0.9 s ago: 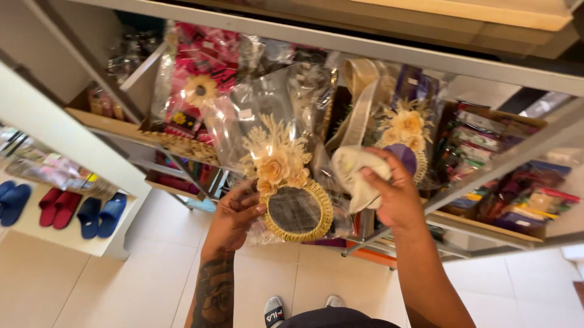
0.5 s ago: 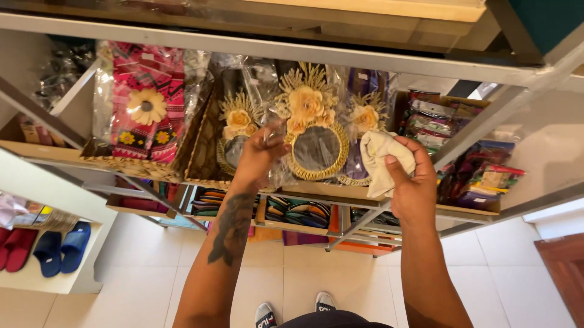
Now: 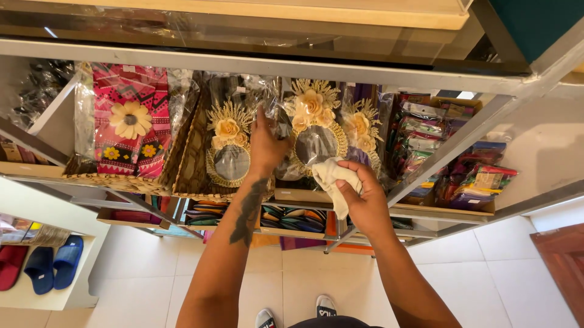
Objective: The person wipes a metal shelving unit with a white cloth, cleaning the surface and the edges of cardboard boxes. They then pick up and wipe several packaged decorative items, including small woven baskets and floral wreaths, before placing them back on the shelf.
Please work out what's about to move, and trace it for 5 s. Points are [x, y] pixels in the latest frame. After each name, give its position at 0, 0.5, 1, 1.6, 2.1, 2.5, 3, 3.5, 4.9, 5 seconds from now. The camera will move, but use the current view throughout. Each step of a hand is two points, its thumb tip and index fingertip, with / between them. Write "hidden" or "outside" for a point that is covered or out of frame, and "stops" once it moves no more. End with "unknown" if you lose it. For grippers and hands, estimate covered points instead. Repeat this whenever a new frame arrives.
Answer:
white cloth: [335, 181] [317, 192] [259, 174] [309, 167] [304, 159] [272, 170] [270, 171] [254, 160] [205, 201] [232, 212]
packaged floral wreath ornament: [229, 144] [229, 144] [229, 144] [229, 144] [229, 144] [231, 141] [236, 146] [208, 134] [225, 223] [208, 203]
left hand: [295, 141]/[261, 106] [270, 146]/[244, 119] [225, 154]/[216, 143] [284, 145]/[277, 130] [283, 137]/[266, 116] [237, 146]/[210, 137] [234, 145]/[209, 137] [194, 136]/[190, 120] [203, 231]/[196, 204] [189, 224]/[181, 197]
right hand: [337, 181]/[339, 164] [318, 189]/[319, 172] [260, 170]/[262, 152] [313, 166]/[318, 151] [308, 160]/[312, 144] [274, 167]/[277, 151] [271, 166]/[273, 150] [255, 163]/[257, 141] [232, 216]/[209, 202] [252, 229]/[236, 212]

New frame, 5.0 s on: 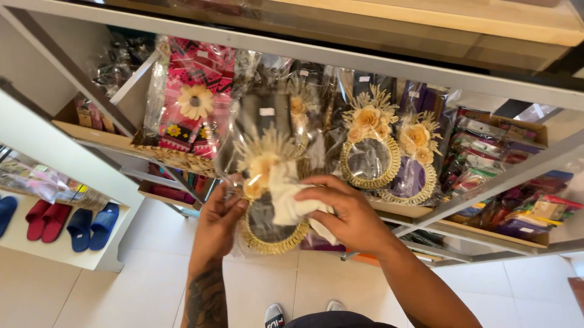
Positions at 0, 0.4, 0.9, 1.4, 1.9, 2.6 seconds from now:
white cloth: [294, 199] [390, 222] [430, 236] [436, 199] [410, 185] [314, 165]
packaged floral wreath ornament: [267, 187] [341, 144] [429, 148] [427, 143] stops
left hand: [244, 204]/[240, 177] [310, 153]/[307, 125] [404, 143]/[396, 118] [407, 144]/[388, 117] [378, 155]/[368, 129] [286, 142]/[278, 145]
right hand: [310, 218]/[299, 199] [398, 226]/[391, 208] [434, 237]/[430, 218] [439, 200]/[446, 181] [412, 186]/[421, 167] [315, 164]/[321, 145]

